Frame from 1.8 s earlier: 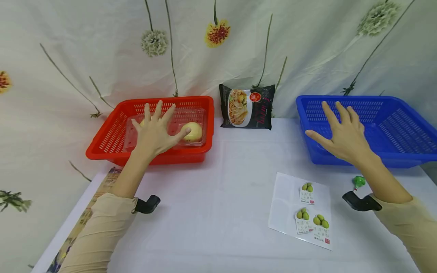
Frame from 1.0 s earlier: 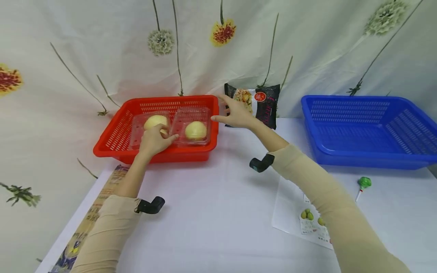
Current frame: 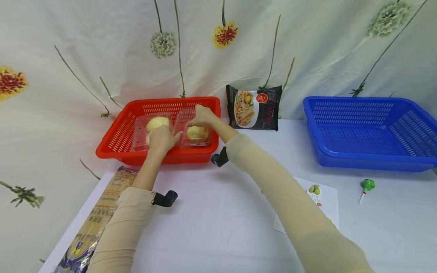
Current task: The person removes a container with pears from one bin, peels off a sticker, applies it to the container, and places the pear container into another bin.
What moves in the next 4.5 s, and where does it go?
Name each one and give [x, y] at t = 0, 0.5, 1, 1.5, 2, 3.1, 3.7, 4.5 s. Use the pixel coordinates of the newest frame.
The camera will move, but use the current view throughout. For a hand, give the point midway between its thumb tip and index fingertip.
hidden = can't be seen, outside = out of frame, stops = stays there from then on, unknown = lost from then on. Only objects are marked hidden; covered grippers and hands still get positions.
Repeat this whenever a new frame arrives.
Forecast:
clear plastic container with one pear: [193, 128] [190, 127] [186, 125] [180, 120] [180, 107] [229, 107] [257, 122] [265, 141]
left hand: [168, 137] [162, 133] [165, 127] [156, 122] [153, 109] [198, 103] [224, 109] [236, 127]
right hand: [182, 118] [183, 123] [182, 125] [186, 111] [190, 104] [250, 94] [277, 107] [281, 135]

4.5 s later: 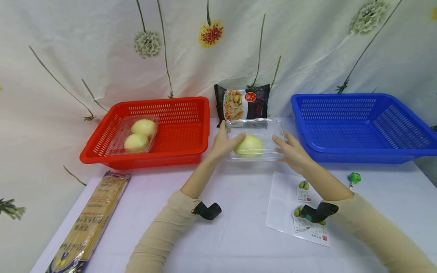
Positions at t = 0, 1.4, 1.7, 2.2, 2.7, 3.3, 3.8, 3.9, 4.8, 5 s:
clear plastic container with one pear: [254, 140] [251, 149] stops
pear label sticker: [304, 191] [304, 191] [304, 191] [304, 192] [304, 191] [298, 179] [260, 148] [257, 146] [248, 142] [248, 142]
left hand: [225, 126] [268, 175] [275, 197] [273, 201] [272, 201] [272, 196] [243, 147] [240, 143] stops
right hand: [270, 133] [299, 174] [299, 180] [295, 186] [297, 184] [296, 171] [256, 140] [253, 137] [242, 137] [242, 135]

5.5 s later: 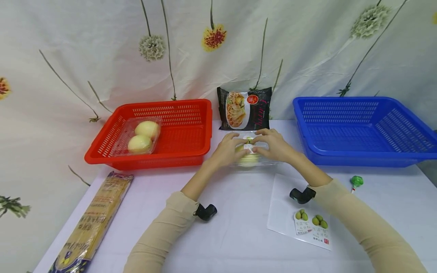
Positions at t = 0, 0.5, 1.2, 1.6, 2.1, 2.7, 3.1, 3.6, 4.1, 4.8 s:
clear plastic container with one pear: [253, 151] [253, 151] [253, 151] [253, 150] [255, 155] [268, 132] [301, 114] [331, 113] [333, 125] [330, 132]
pear label sticker: [249, 145] [249, 145] [250, 145] [249, 145] [255, 149] [269, 126] [306, 106] [337, 105] [335, 115] [331, 124]
left hand: [240, 146] [240, 145] [232, 131] [224, 129] [226, 145] [240, 137] [272, 119] [305, 116] [311, 126] [312, 130]
right hand: [243, 147] [242, 144] [270, 145] [265, 171] [263, 162] [282, 132] [320, 110] [349, 109] [345, 122] [341, 130]

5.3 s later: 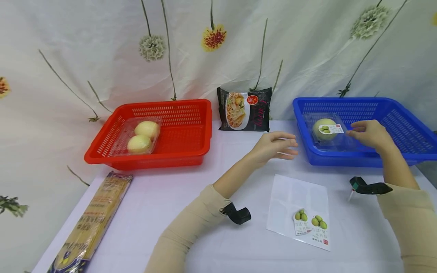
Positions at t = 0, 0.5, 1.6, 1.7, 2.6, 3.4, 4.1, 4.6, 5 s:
clear plastic container with two pears: [138, 136] [138, 136] [138, 136] [138, 136] [143, 136] [158, 131] [172, 117] [203, 112] [227, 118]
left hand: [286, 140] [228, 140] [106, 133] [105, 133] [124, 146] [136, 139] [145, 119] [175, 118] [198, 126]
right hand: [338, 128] [280, 127] [169, 133] [164, 133] [150, 139] [167, 142] [185, 120] [216, 120] [240, 128]

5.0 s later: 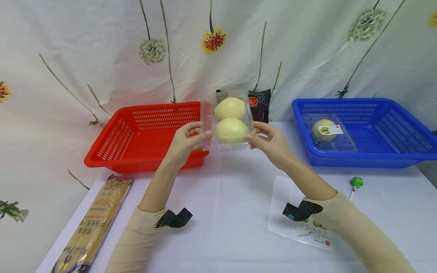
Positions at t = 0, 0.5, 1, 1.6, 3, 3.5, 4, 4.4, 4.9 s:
clear plastic container with two pears: [227, 120] [251, 139] [257, 150] [257, 154] [262, 151] [254, 151] stops
left hand: [199, 128] [225, 148] [233, 158] [231, 149] [229, 144] [223, 150] [223, 154] [252, 184] [279, 205]
right hand: [240, 130] [265, 147] [272, 157] [271, 163] [274, 151] [270, 148] [274, 156] [299, 183] [305, 211]

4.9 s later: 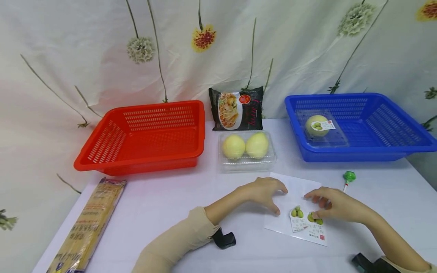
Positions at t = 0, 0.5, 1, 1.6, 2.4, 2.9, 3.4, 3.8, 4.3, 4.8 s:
pear label sticker: [298, 219] [298, 219] [297, 220] [300, 212] [272, 154] [245, 142] stops
left hand: [274, 203] [271, 200] [269, 200] [270, 200] [255, 183] [234, 150] [239, 155] [241, 158] stops
right hand: [299, 207] [296, 214] [281, 211] [294, 204] [267, 151] [240, 137] [238, 138] [234, 139] [235, 132] [242, 133]

